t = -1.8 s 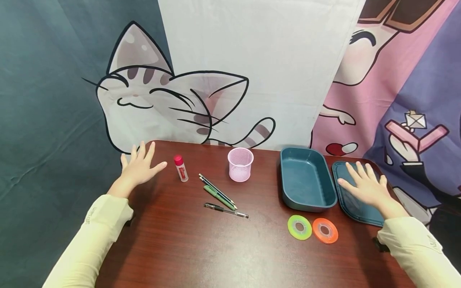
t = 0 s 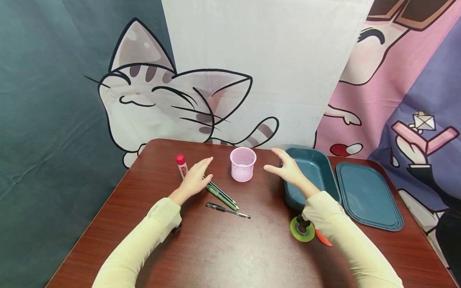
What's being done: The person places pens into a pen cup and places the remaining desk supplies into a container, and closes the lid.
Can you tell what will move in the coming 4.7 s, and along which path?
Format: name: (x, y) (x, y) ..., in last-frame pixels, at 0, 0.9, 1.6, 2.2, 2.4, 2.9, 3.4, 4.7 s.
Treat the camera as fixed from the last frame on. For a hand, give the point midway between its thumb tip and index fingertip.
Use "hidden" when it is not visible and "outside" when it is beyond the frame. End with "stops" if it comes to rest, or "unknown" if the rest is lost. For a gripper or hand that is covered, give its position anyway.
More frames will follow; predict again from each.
black pencil: (220, 189) (220, 189) (220, 189) (223, 190) (223, 191) (223, 190) (224, 189) (222, 171)
left hand: (211, 167) (208, 174) (208, 179) (206, 181) (206, 182) (205, 185) (205, 187) (200, 173)
right hand: (268, 158) (251, 158) (247, 157) (245, 159) (246, 158) stops

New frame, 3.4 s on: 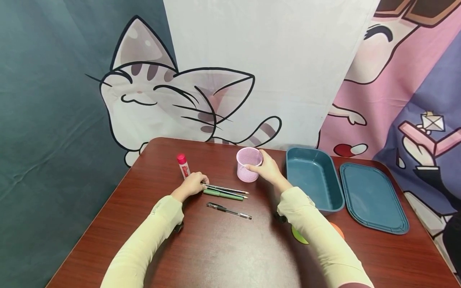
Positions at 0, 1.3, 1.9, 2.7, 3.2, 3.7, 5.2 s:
black pencil: (225, 189) (224, 171) (229, 153) (231, 154) (234, 155) (236, 155) (239, 154)
left hand: (206, 187) (201, 173) (205, 154) (213, 150) (219, 147) (225, 144) (223, 156)

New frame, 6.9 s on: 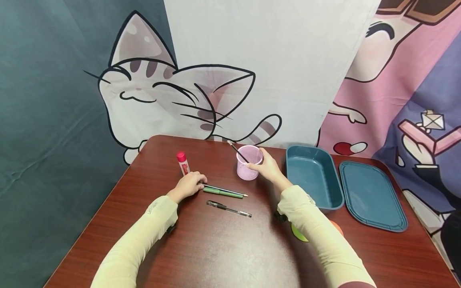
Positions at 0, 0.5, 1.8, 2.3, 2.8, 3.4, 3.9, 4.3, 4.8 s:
blue pencil: (223, 190) (224, 186) (225, 159) (226, 154) (227, 154) (234, 151) (237, 153) stops
left hand: (203, 186) (203, 187) (200, 166) (203, 155) (208, 147) (221, 142) (226, 143) (230, 144) (228, 147)

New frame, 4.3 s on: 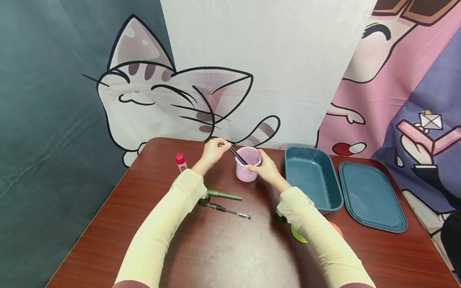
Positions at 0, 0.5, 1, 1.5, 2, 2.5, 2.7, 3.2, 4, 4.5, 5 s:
green pen: (223, 194) (223, 194) (223, 194) (223, 194) (223, 194) (222, 196) (222, 195) (223, 195) (224, 169) (226, 160) (231, 157)
left hand: (228, 145) (227, 149) (221, 157) (216, 175) (212, 188) (209, 192) (208, 195) (209, 197) (207, 174) (211, 162) (218, 156)

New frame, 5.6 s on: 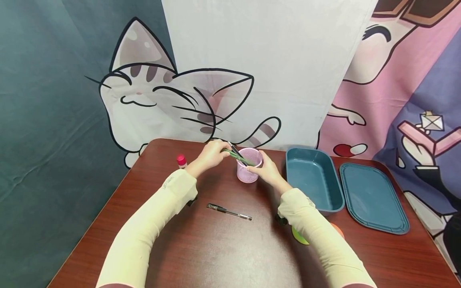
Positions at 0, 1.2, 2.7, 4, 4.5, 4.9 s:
left hand: (229, 153) (240, 155) (223, 162) (216, 201) (214, 206) (213, 208)

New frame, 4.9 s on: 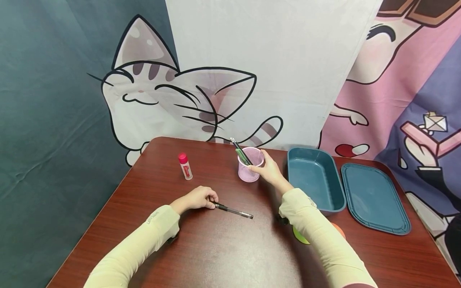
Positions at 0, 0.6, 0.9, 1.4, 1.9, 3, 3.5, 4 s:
black and clear gel pen: (231, 210) (231, 211) (232, 211) (232, 206) (231, 189) (233, 149) (237, 151) (239, 154)
left hand: (214, 207) (214, 209) (214, 210) (212, 207) (211, 195) (213, 154) (220, 151) (224, 152)

